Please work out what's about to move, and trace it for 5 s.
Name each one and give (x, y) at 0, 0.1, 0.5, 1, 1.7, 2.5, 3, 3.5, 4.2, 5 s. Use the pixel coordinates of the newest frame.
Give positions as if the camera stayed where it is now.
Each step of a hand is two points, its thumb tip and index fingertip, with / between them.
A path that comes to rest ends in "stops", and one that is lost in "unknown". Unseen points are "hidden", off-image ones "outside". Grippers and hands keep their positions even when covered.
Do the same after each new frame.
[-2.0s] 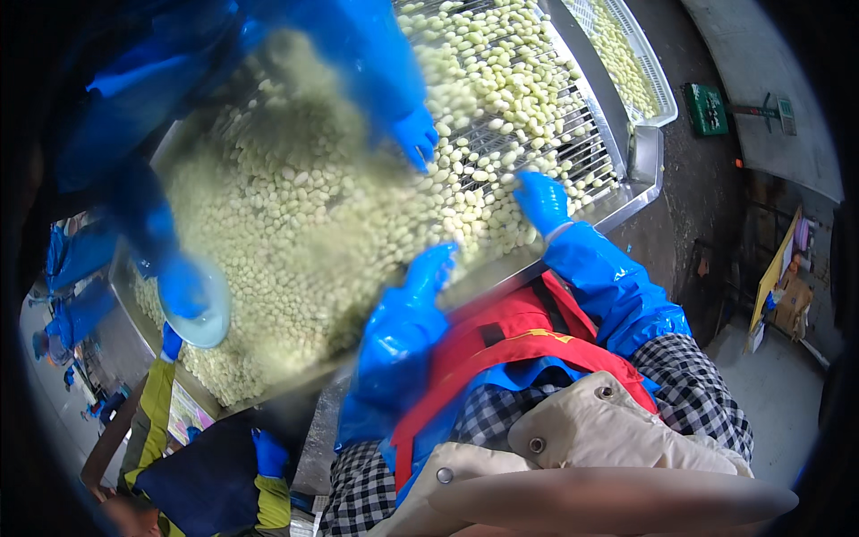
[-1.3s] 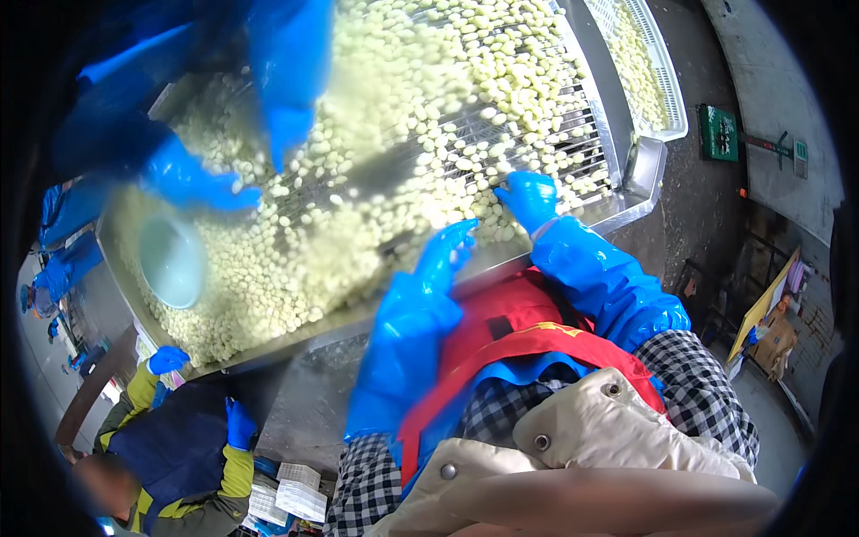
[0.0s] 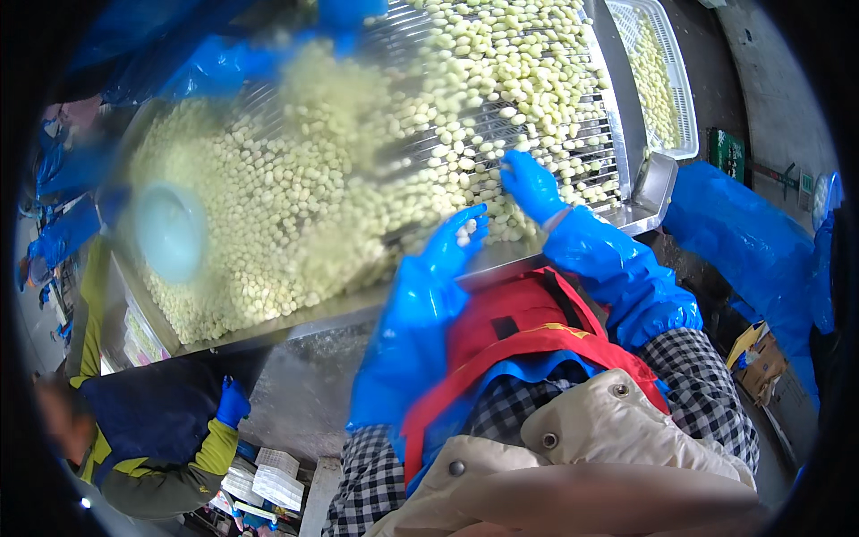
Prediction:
handful of pale peeled beans: (466, 234) (467, 230) (435, 230) (414, 224) (414, 220) hidden hidden hidden hidden hidden
pile of pale peeled beans: (490, 107) (490, 107) (490, 107) (490, 107) (490, 107) (454, 124) (466, 110) (469, 120) (468, 110) (452, 95)
left hand: (470, 212)/(483, 208) (464, 208)/(480, 203) (424, 206)/(444, 201) (395, 204)/(416, 193) (401, 209)/(409, 194) (375, 285)/(354, 228) (374, 167)/(374, 158) (441, 239)/(419, 215) (417, 236)/(398, 216) (391, 261)/(386, 256)
right hand: (504, 173)/(505, 161) (481, 206)/(480, 187) (465, 189)/(463, 182) (459, 167)/(456, 157) (453, 188)/(448, 179) (567, 165)/(577, 156) (522, 132)/(514, 116) (510, 203)/(523, 204) (523, 130)/(526, 133) (489, 90)/(503, 90)

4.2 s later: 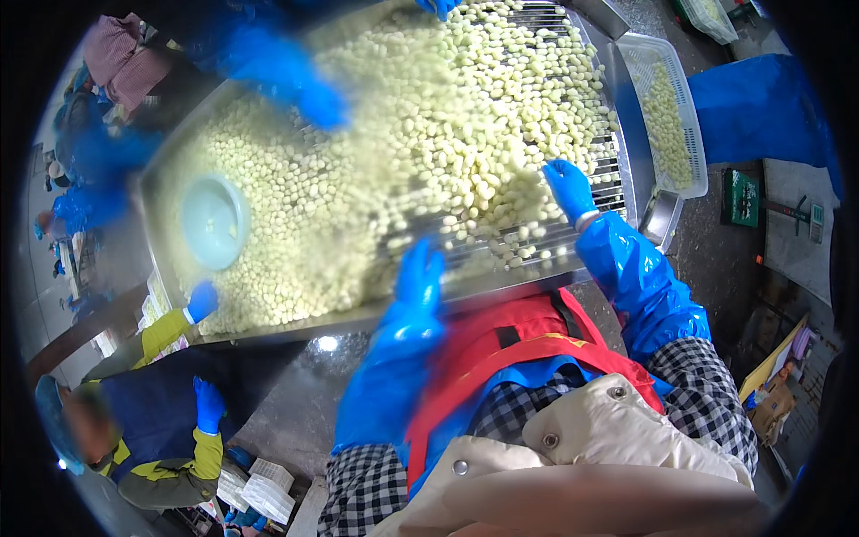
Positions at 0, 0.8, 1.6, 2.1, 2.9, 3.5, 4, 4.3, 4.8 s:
pile of pale peeled beans: (494, 148) (483, 133) (477, 137) (479, 135) (503, 144) (502, 138) stops
left hand: (440, 258)/(425, 238) (415, 279)/(410, 275) (415, 282)/(411, 274) (413, 286)/(409, 276) (459, 238)/(472, 231) stops
right hand: (542, 168)/(545, 171) (514, 130)/(527, 131) (509, 175)/(505, 174) (487, 202)/(495, 197) (512, 222)/(520, 220) (474, 199)/(476, 159) (510, 196)/(519, 190) (518, 196)/(525, 199) (509, 196)/(522, 193)

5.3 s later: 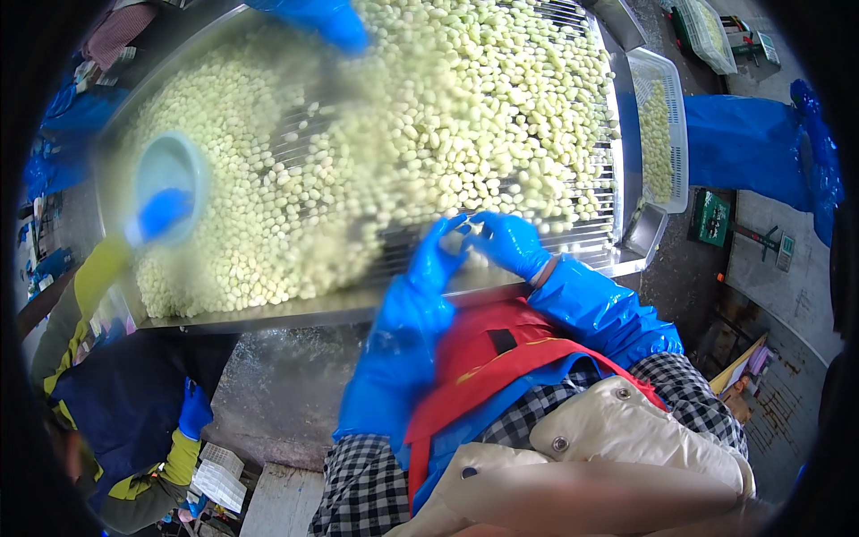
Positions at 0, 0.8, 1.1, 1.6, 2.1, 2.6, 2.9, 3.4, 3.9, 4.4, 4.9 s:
handful of pale peeled beans: (454, 242) (453, 241) (449, 244) (452, 234) (449, 238) (450, 238) (452, 237) (449, 227) (444, 244) (444, 248) (302, 236)
pile of pale peeled beans: (499, 121) (499, 121) (499, 121) (499, 121) (499, 121) (499, 121) (499, 121) (499, 121) (499, 121) (499, 121) (461, 132)
left hand: (444, 220)/(462, 216) (445, 220)/(462, 216) (441, 219)/(462, 218) (436, 217)/(457, 208) (438, 217)/(455, 214) (438, 217)/(459, 213) (440, 218)/(458, 215) (436, 215)/(450, 209) (438, 218)/(449, 208) (432, 217)/(453, 215) (280, 227)/(291, 205)
right hand: (475, 233)/(479, 220) (484, 194)/(490, 176) (499, 162)/(501, 153) (465, 207)/(468, 187) (452, 164)/(448, 150) (433, 128)/(429, 114) (436, 133)/(432, 126) (448, 209)/(442, 193) (445, 222)/(441, 212) (449, 236)/(444, 217) (469, 205)/(466, 185)

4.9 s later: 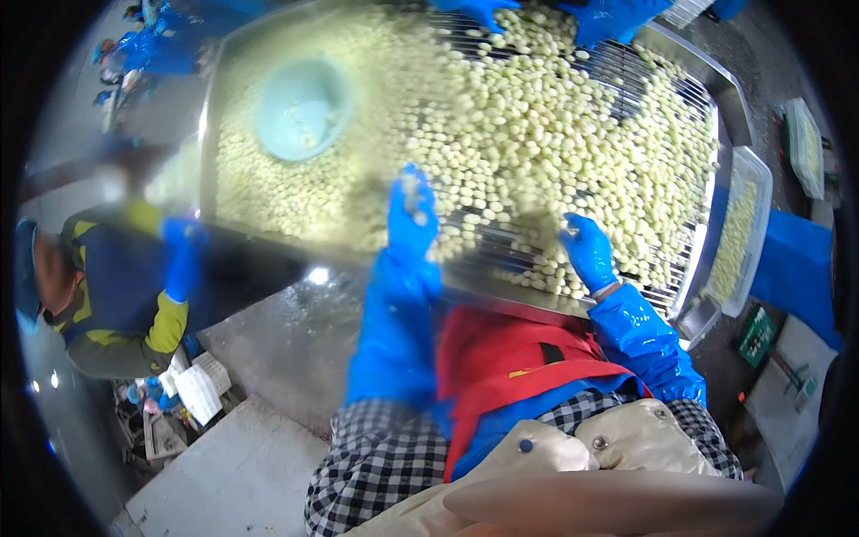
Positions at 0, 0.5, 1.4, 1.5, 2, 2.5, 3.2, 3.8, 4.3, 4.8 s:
handful of pale peeled beans: (413, 200) (314, 119) hidden hidden hidden hidden hidden hidden hidden hidden
handful of pale peeled beans: hidden hidden hidden hidden hidden (474, 258) (462, 249) stops
pile of pale peeled beans: (580, 168) (566, 152) (514, 126) stops
left hand: (396, 184)/(413, 170) (293, 160)/(288, 154) (485, 247)/(496, 245) (482, 244)/(492, 244) (481, 247)/(489, 242) (483, 247)/(498, 245) (472, 232)/(489, 234) (465, 219)/(480, 221) (466, 219)/(480, 223) (474, 230)/(485, 229)
right hand: (565, 234)/(569, 216) (541, 217)/(549, 208) (525, 223)/(529, 221) (526, 217)/(530, 218) (520, 218)/(529, 217) (545, 219)/(552, 214) (518, 189)/(521, 180) (491, 210)/(501, 206) (480, 215)/(484, 212) (489, 241)/(488, 228)

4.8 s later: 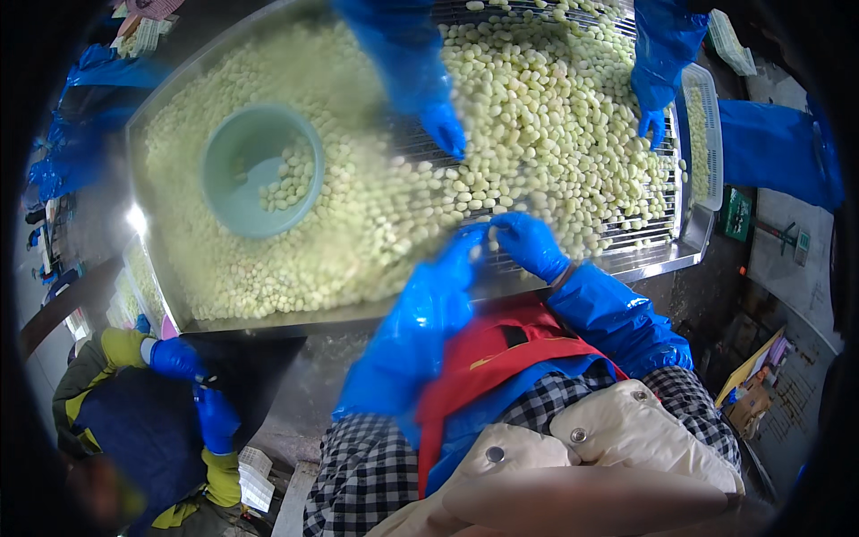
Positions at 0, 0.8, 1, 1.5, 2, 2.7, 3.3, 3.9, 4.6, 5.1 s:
pile of pale peeled beans: (540, 134) (540, 134) (540, 134) (540, 134) (540, 134) (540, 134) (540, 134) (540, 134) (540, 134) (554, 151)
left hand: (482, 230)/(490, 225) (471, 236)/(485, 232) (473, 237)/(487, 230) (473, 229)/(489, 226) (474, 230)/(490, 225) (472, 232)/(490, 228) (467, 231)/(483, 228) (470, 229)/(488, 228) (463, 235)/(481, 238) (462, 234)/(481, 232)
right hand: (505, 237)/(498, 224) (508, 212)/(505, 200) (509, 210)/(508, 201) (527, 198)/(525, 175) (536, 189)/(539, 173) (529, 202)/(539, 189) (503, 219)/(505, 209) (540, 201)/(543, 189) (516, 221)/(521, 216) (543, 193)/(546, 178)

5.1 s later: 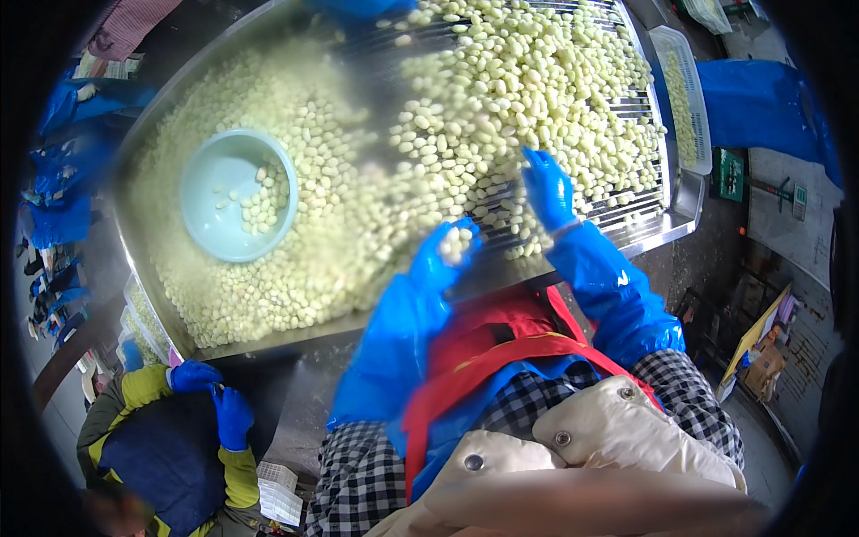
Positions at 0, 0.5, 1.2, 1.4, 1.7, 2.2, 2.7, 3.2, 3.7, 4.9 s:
handful of pale peeled beans: (455, 244) (448, 243) (263, 197) (266, 201) hidden hidden hidden hidden hidden hidden
pile of pale peeled beans: (514, 128) (513, 131) (511, 163) (515, 148) (524, 144) (537, 114) (546, 94) (592, 95) (588, 82) (609, 99)
left hand: (443, 222)/(464, 217) (437, 222)/(452, 218) (258, 231)/(267, 208) (372, 243)/(379, 228) (424, 277)/(419, 274) (417, 274)/(412, 272) (427, 240)/(415, 238) (518, 186)/(508, 182) (562, 127)/(548, 123) (478, 215)/(459, 205)
right hand: (521, 171)/(523, 155) (508, 189)/(509, 181) (538, 157)/(543, 142) (528, 184)/(533, 171) (530, 164)/(529, 144) (512, 138)/(510, 127) (550, 168)/(550, 166) (554, 195)/(548, 176) (603, 116)/(607, 101) (591, 196)/(589, 169)

